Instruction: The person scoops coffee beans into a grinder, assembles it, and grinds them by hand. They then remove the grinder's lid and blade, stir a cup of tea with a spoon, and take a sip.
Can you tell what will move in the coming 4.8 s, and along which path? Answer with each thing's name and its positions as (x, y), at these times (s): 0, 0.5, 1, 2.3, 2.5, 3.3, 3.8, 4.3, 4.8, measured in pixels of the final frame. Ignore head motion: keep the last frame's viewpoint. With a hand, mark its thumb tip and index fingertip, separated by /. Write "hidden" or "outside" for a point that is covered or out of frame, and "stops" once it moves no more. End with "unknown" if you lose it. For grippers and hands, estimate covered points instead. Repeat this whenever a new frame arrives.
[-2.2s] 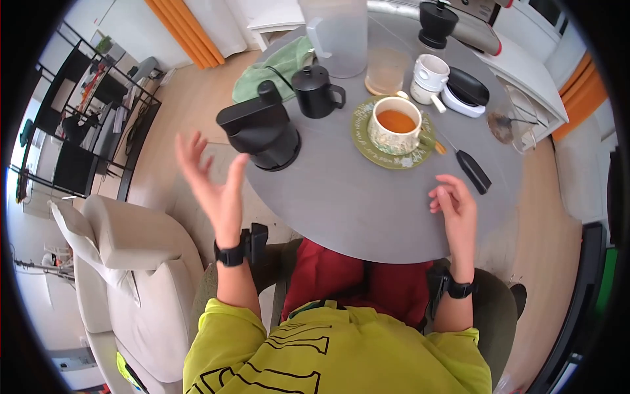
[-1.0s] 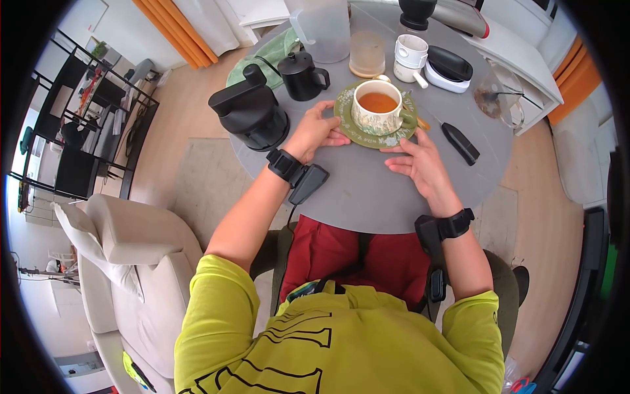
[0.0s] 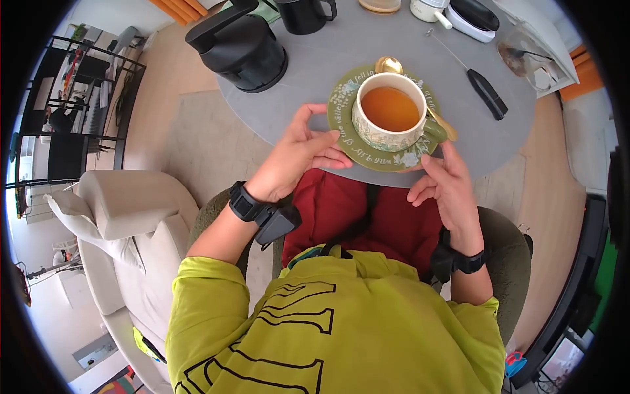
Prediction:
long gold spoon: (425, 104) (425, 100) (445, 86) (424, 100) (409, 109) (415, 109) (429, 107) (413, 95) (417, 120)
left hand: (336, 130)/(334, 113) (329, 131)/(331, 108) (329, 135)/(328, 103) (323, 141)/(327, 107) (324, 139)/(328, 108) stops
right hand: (426, 153)/(425, 130) (458, 136)/(456, 122) (487, 106)/(483, 99) (458, 102)/(456, 98) (444, 103)/(441, 96) (451, 104)/(445, 98) (473, 104)/(465, 96) (453, 93)/(448, 83) (463, 110)/(456, 103)

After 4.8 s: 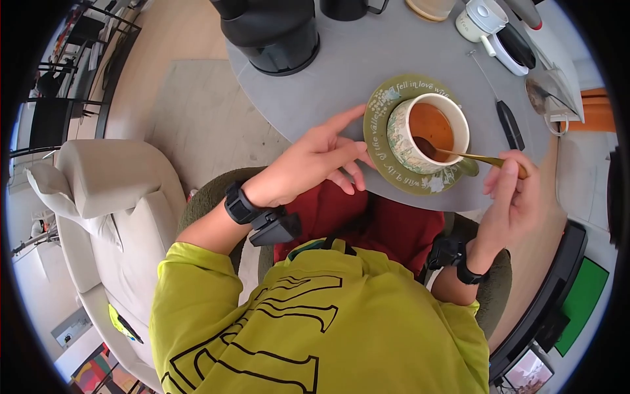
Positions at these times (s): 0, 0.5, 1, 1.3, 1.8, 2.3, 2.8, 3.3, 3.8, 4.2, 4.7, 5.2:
long gold spoon: (465, 156) (478, 131) (461, 139) (474, 129) (465, 144) (479, 137) (463, 141) (476, 161) (478, 138) (466, 161) (484, 140) (466, 142)
right hand: (510, 161)/(504, 151) (510, 155)/(506, 142) (498, 152)/(491, 140) (507, 152)/(505, 140) (499, 156)/(495, 147) (512, 161)/(511, 153) (489, 157)/(491, 147) (500, 171)/(504, 168) (491, 158)/(497, 151) (494, 168)/(495, 162) (503, 160)/(505, 154) (491, 159)/(491, 150)

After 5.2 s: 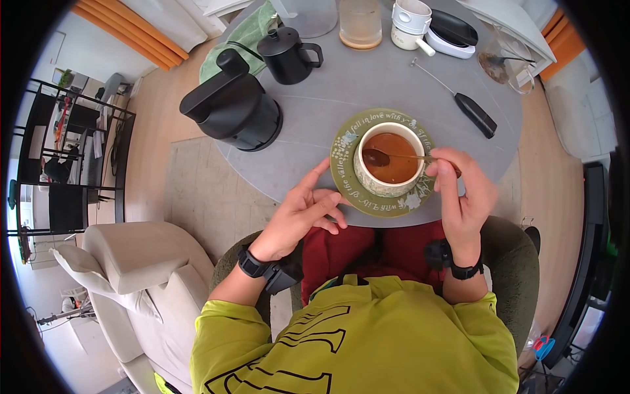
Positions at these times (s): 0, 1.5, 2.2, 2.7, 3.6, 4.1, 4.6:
long gold spoon: (409, 158) (410, 159) (410, 164) (431, 159) (422, 174) (422, 150) (408, 163)
right hand: (439, 161)/(435, 154) (442, 162)/(440, 157) (444, 168)/(440, 162) (460, 167)/(461, 164) (450, 173)/(451, 169) (447, 163)/(447, 156) (438, 172)/(436, 167)

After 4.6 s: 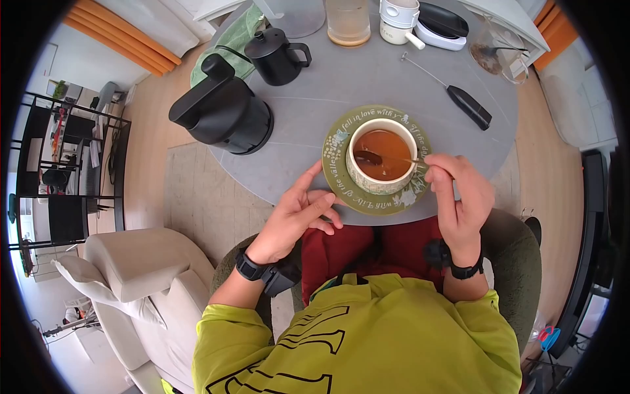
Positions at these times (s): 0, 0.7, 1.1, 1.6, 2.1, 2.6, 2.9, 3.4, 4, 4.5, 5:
long gold spoon: (400, 160) (422, 158) (425, 156) (423, 151) (427, 121) (415, 129) stops
right hand: (431, 167)/(429, 162) (474, 174)/(466, 162) (478, 170)/(469, 159) (476, 166)/(466, 156) (467, 137)/(457, 131) (444, 144)/(444, 138) (461, 144)/(463, 136) (422, 168)/(424, 171) (423, 162)/(420, 180) (437, 168)/(431, 191) (434, 162)/(427, 184)

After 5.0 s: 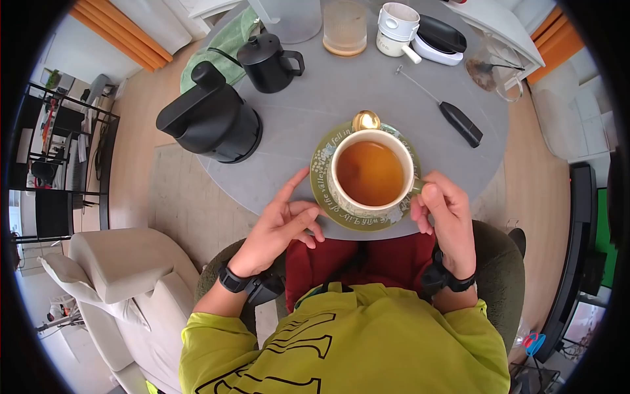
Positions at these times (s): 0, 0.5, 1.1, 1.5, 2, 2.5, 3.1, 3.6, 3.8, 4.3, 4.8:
floral teacup with green handle: (371, 174) (372, 178) (375, 179) (384, 183) (383, 180) (397, 216) (398, 241) (396, 230) (396, 226) (393, 220) (400, 221)
right hand: (424, 183)/(415, 203) (430, 185)/(420, 206) (431, 186)/(422, 208) (447, 191)/(435, 213) (449, 190)/(433, 215) (486, 245)/(450, 242) (504, 277)/(457, 247) (485, 271)/(454, 241) (484, 266)/(451, 242) (495, 255)/(452, 238) (494, 253)/(454, 241)

